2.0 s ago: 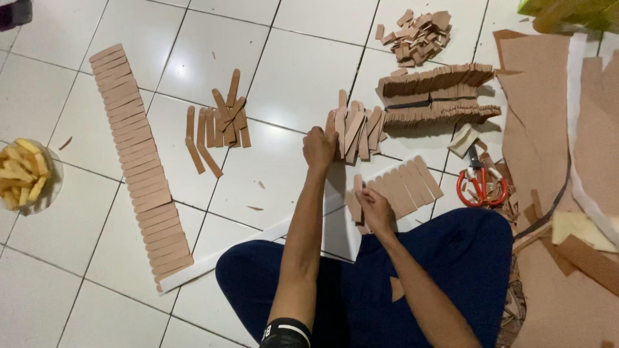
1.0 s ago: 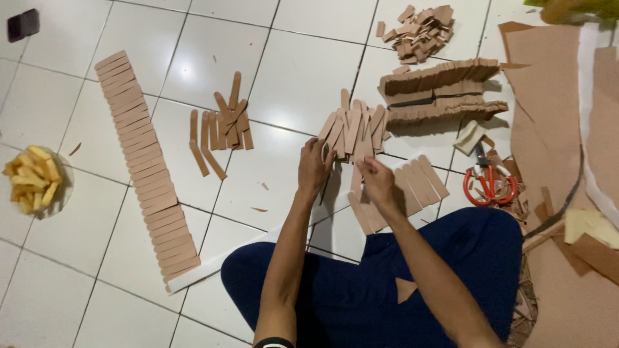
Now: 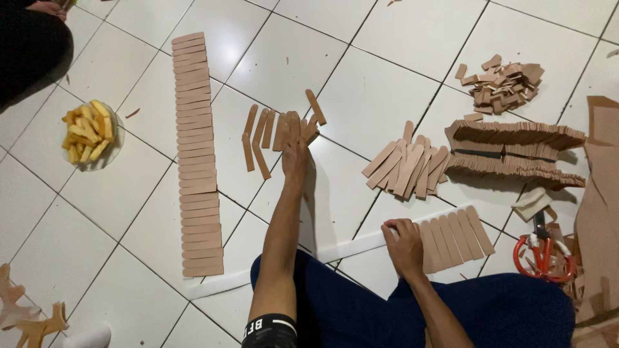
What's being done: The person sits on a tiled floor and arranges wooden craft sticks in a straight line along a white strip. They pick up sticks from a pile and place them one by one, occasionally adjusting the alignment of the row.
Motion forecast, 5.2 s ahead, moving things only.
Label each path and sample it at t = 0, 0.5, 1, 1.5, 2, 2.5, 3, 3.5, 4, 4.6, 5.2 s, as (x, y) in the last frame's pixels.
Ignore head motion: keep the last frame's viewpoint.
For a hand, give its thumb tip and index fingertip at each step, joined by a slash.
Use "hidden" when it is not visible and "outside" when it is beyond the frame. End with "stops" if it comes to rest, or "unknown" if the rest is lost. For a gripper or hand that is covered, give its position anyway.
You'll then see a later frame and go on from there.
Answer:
tan craft stick: hidden (327, 171) (361, 185) (408, 224) (418, 231) (389, 244) (383, 247) stops
tan craft stick: hidden (307, 164) (351, 183) (363, 202) (353, 194) stops
tan craft stick: hidden hidden (339, 195) (350, 214) (339, 208) stops
brown and tan craft stick: hidden (296, 160) (327, 183) stops
left hand: (305, 142)/(294, 115) (306, 173)/(305, 146) (354, 210)/(356, 193) (357, 228)/(359, 210) (369, 229)/(368, 224) (361, 236)/(365, 228) (358, 241)/(364, 234) (355, 240)/(361, 232) (355, 240)/(361, 233) (357, 243)/(368, 228) (360, 250)/(372, 228)
right hand: (383, 228)/(387, 225) (384, 226)/(387, 222) (385, 226)/(388, 222) (405, 220)/(402, 221) (416, 232)/(419, 225) (392, 244)/(394, 240) (384, 246)/(386, 244) (382, 247)/(386, 244) (382, 245)/(386, 243) (381, 245)/(385, 243) (382, 247)/(389, 250)

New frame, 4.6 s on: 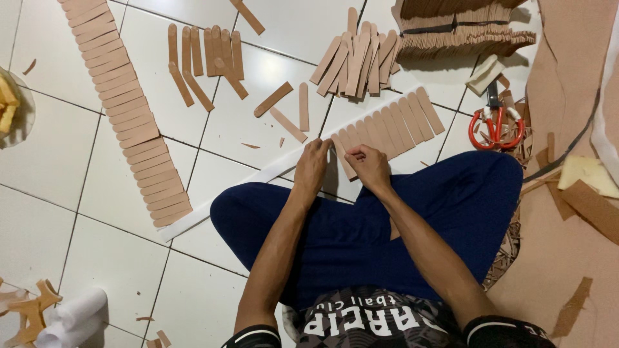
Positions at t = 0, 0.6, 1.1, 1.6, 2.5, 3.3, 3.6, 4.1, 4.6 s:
long white strip: (288, 161) (288, 161) (288, 161) (288, 161) (299, 156) (297, 152) (297, 152) (295, 135) (300, 149)
tan craft stick: (343, 157) (345, 158) (350, 153) (355, 147) (355, 147) (355, 147) hidden hidden hidden
tan craft stick: (304, 106) (304, 106) (309, 94) (367, 147) (344, 156) (353, 144) stops
tan craft stick: (288, 125) (288, 125) (288, 125) (288, 125) (288, 125) (286, 120) (335, 99) (365, 119) (364, 146)
left hand: (322, 158)/(329, 141) (327, 164)/(334, 140) (334, 155)/(337, 142) (330, 156)/(335, 137) (326, 159)/(330, 147) (343, 155)/(346, 137) (330, 142)/(335, 132) (247, 156)/(240, 148) (329, 155)/(334, 139)
right hand: (346, 155)/(349, 153) (346, 156)/(354, 159) (310, 108)/(314, 102) (365, 150)/(367, 146) (349, 159)/(352, 156) (286, 125)/(293, 113) (336, 112)/(338, 109) (360, 126)/(363, 123) (360, 145)/(363, 140)

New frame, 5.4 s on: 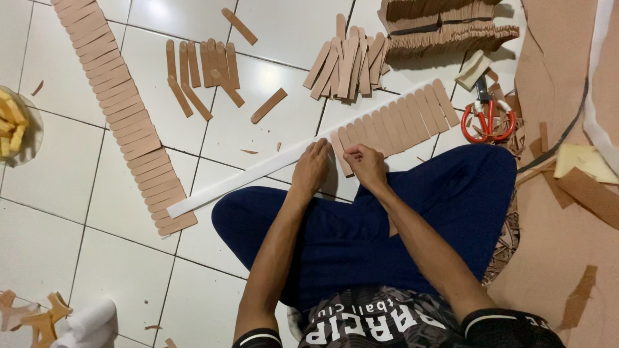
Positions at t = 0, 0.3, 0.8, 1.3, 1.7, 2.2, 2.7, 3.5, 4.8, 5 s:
long white strip: (299, 152) (299, 151) (297, 151) (296, 149) (273, 161) (273, 161) (288, 163) (291, 155) (267, 165) (267, 165)
brown and tan craft stick: (269, 105) (269, 105) (269, 105) (269, 105) (269, 105) (338, 144) (354, 143) (335, 158) stops
left hand: (323, 160)/(328, 144) (323, 159)/(328, 145) (324, 161)/(329, 144) (328, 158)/(335, 136) (302, 127)/(296, 117) (324, 143)/(321, 142) (319, 149)/(320, 134) (315, 160)/(321, 150) (320, 157)/(324, 144) (301, 125)/(294, 117)
right hand: (344, 155)/(347, 152) (345, 155)/(347, 152) (345, 155)/(349, 153) (342, 142)/(350, 145) (334, 130)/(347, 132) (346, 155)/(352, 139) (358, 147)/(361, 142) (338, 157)/(341, 153) (331, 136)/(342, 135) (332, 137)/(342, 138)

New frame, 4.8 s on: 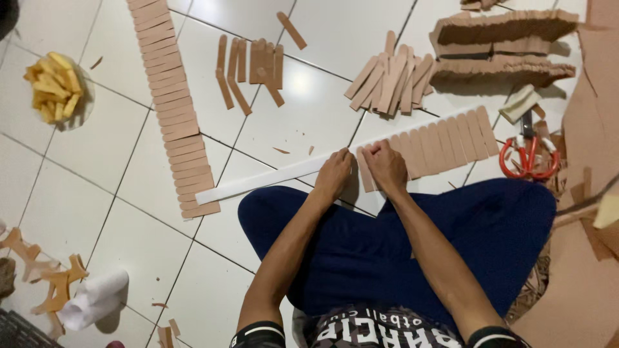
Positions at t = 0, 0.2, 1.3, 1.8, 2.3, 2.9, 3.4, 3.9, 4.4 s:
tan craft stick: hidden hidden (320, 120) (349, 131) (386, 97) hidden hidden hidden hidden
tan craft stick: hidden hidden hidden hidden (353, 132) (367, 127) (376, 132) hidden hidden
brown and tan craft stick: hidden hidden (312, 99) (336, 130) (337, 126) (356, 130) (366, 136) (346, 126) (366, 85)
tan craft stick: hidden hidden (324, 144) (358, 168) (358, 162) (363, 169) (365, 177) (363, 161) (373, 152)
left hand: (349, 167)/(354, 155) (335, 134)/(330, 124) (316, 103)/(320, 119) (343, 138)/(350, 134) (346, 135)/(346, 129) (357, 138)/(366, 140) (364, 146)/(372, 148) (348, 137)/(356, 125) (353, 141)/(354, 135)
right hand: (363, 148)/(374, 149) (364, 150)/(374, 152) (361, 153)/(370, 155) (364, 149)/(362, 151) (392, 120)/(388, 121) (381, 145)/(388, 147) (375, 142)/(375, 147) (377, 134)/(381, 129) (374, 157)/(373, 154)

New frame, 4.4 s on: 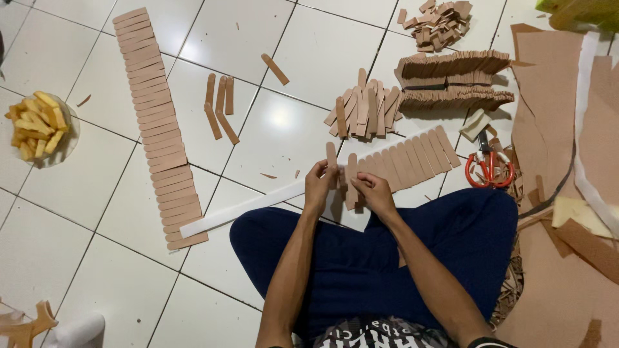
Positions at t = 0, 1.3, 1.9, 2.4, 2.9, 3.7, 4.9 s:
long white strip: (301, 188) (301, 188) (297, 200) (299, 194) (322, 182) (318, 184) (317, 183)
tan craft stick: (352, 176) (369, 180) (375, 169) (399, 155) (439, 136) (358, 191) (357, 189)
left hand: (333, 167)/(334, 162) (339, 123)/(331, 117) (324, 185)/(322, 168) (321, 182)/(318, 172) (344, 178)/(344, 155) (331, 192)/(336, 182) (333, 190)/(336, 181)
right hand: (354, 181)/(353, 178) (353, 174)/(353, 174) (363, 165)/(369, 161) (394, 158)/(398, 156) (428, 145)/(434, 141) (352, 193)/(357, 190) (353, 192)/(357, 192)

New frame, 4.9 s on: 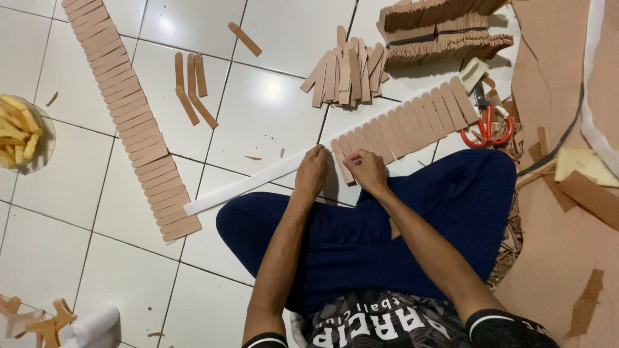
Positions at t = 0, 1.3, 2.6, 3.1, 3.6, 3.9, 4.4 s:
long white strip: (305, 158) (321, 153) (317, 148) (336, 139) (335, 141) (333, 140) (329, 142)
brown and tan craft stick: (245, 39) (245, 39) (398, 109) (411, 90) (379, 137) (360, 156) (346, 158)
left hand: (324, 162)/(327, 152) (292, 95)/(273, 76) (313, 153)/(313, 139) (327, 151)/(329, 129) (329, 158)/(335, 143) stops
right hand: (344, 161)/(349, 161) (334, 147)/(347, 150) (388, 112)/(393, 122) (417, 108)/(421, 95) (372, 144)/(376, 137) (355, 155)/(358, 151) (347, 157)/(350, 154)

